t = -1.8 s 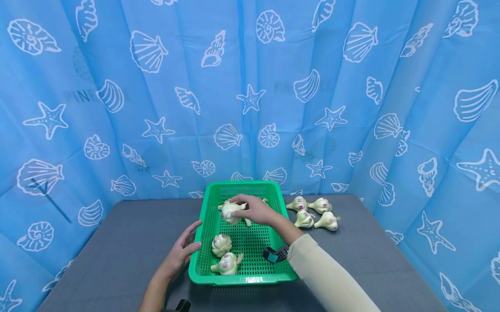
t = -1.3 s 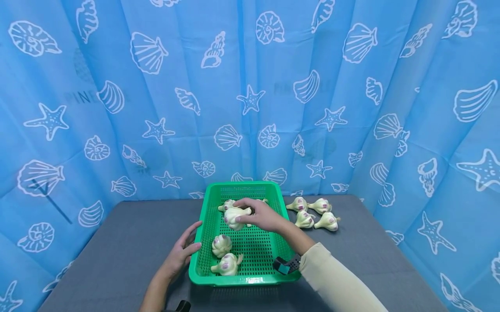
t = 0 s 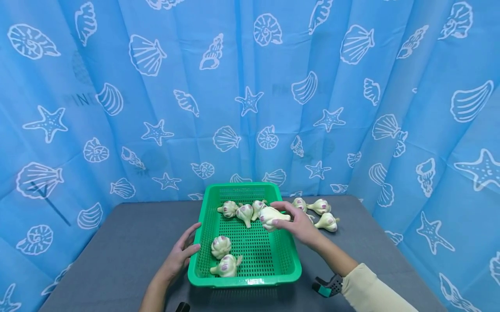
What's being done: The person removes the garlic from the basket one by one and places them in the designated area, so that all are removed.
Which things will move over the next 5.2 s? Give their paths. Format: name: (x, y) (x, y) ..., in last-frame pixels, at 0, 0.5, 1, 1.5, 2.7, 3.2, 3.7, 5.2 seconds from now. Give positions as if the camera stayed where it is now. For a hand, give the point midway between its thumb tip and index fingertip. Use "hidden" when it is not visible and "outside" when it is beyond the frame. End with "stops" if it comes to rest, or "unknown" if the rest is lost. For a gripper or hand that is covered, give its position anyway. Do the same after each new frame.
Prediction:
white garlic bulb: (271, 218) (285, 216) (296, 218) (307, 220) (337, 217) (349, 219) (352, 222) (348, 216)
right hand: (275, 213) (291, 211) (302, 213) (313, 215) (345, 213) (360, 216) (361, 222) (361, 222)

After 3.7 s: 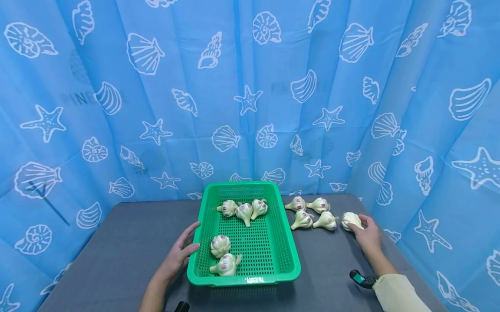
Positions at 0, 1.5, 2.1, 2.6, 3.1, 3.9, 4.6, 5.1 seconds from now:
white garlic bulb: (351, 221) (347, 215) (341, 213) (337, 208) (336, 203) stops
right hand: (360, 220) (359, 221) (354, 218) (350, 213) (347, 207) (350, 201) (342, 184) (321, 177)

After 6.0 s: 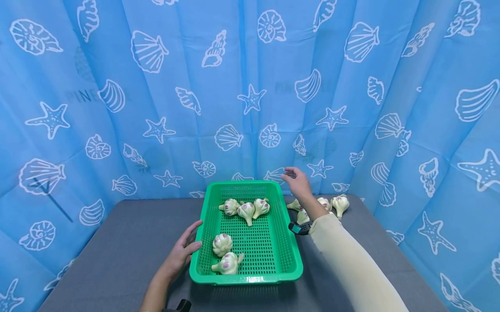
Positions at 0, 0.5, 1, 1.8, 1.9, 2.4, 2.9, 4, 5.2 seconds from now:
white garlic bulb: (246, 211) (246, 211) (246, 211) (246, 211) (246, 211) (242, 219) (242, 226) (246, 220) (263, 204)
right hand: (287, 172) (268, 176) (257, 182) (246, 200) (245, 202) (243, 216) (243, 223) (246, 218) (265, 201)

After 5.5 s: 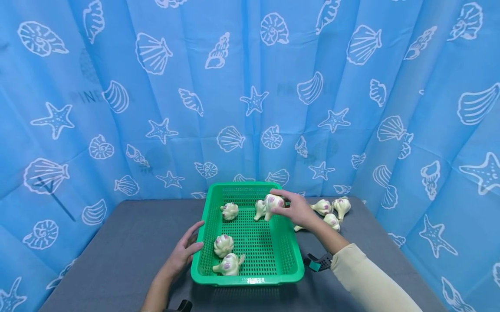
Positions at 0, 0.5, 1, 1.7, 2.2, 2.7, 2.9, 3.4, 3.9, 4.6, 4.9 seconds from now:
white garlic bulb: (273, 205) (287, 206) (304, 205) (322, 206) (334, 206) (346, 207) (350, 210) (357, 215) (357, 217) (356, 223) (356, 223)
right hand: (275, 201) (291, 201) (308, 201) (326, 202) (339, 201) (352, 204) (356, 207) (365, 212) (365, 215) (364, 219) (363, 220)

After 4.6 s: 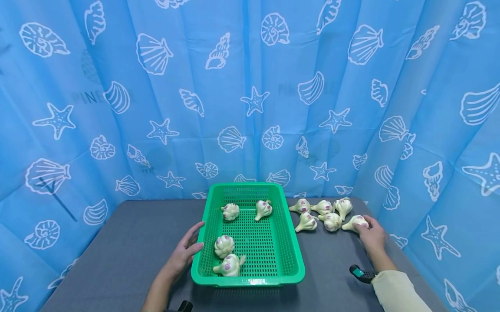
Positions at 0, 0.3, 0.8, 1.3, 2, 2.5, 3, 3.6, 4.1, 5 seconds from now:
right hand: (366, 220) (365, 221) (364, 220) (367, 216) (360, 201) (342, 191) (324, 186) (306, 182) (293, 175) (268, 179)

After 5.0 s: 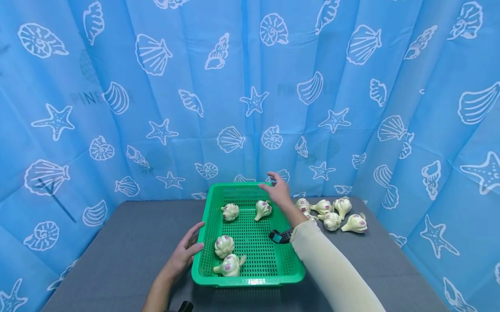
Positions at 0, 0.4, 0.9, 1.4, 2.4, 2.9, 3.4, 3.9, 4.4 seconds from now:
white garlic bulb: (263, 209) (263, 209) (261, 210) (254, 215) (249, 228) (243, 223) (245, 211) (251, 201) (263, 190)
right hand: (268, 179) (261, 188) (260, 196) (253, 209) (247, 225) (243, 218) (246, 206) (255, 196) (268, 187)

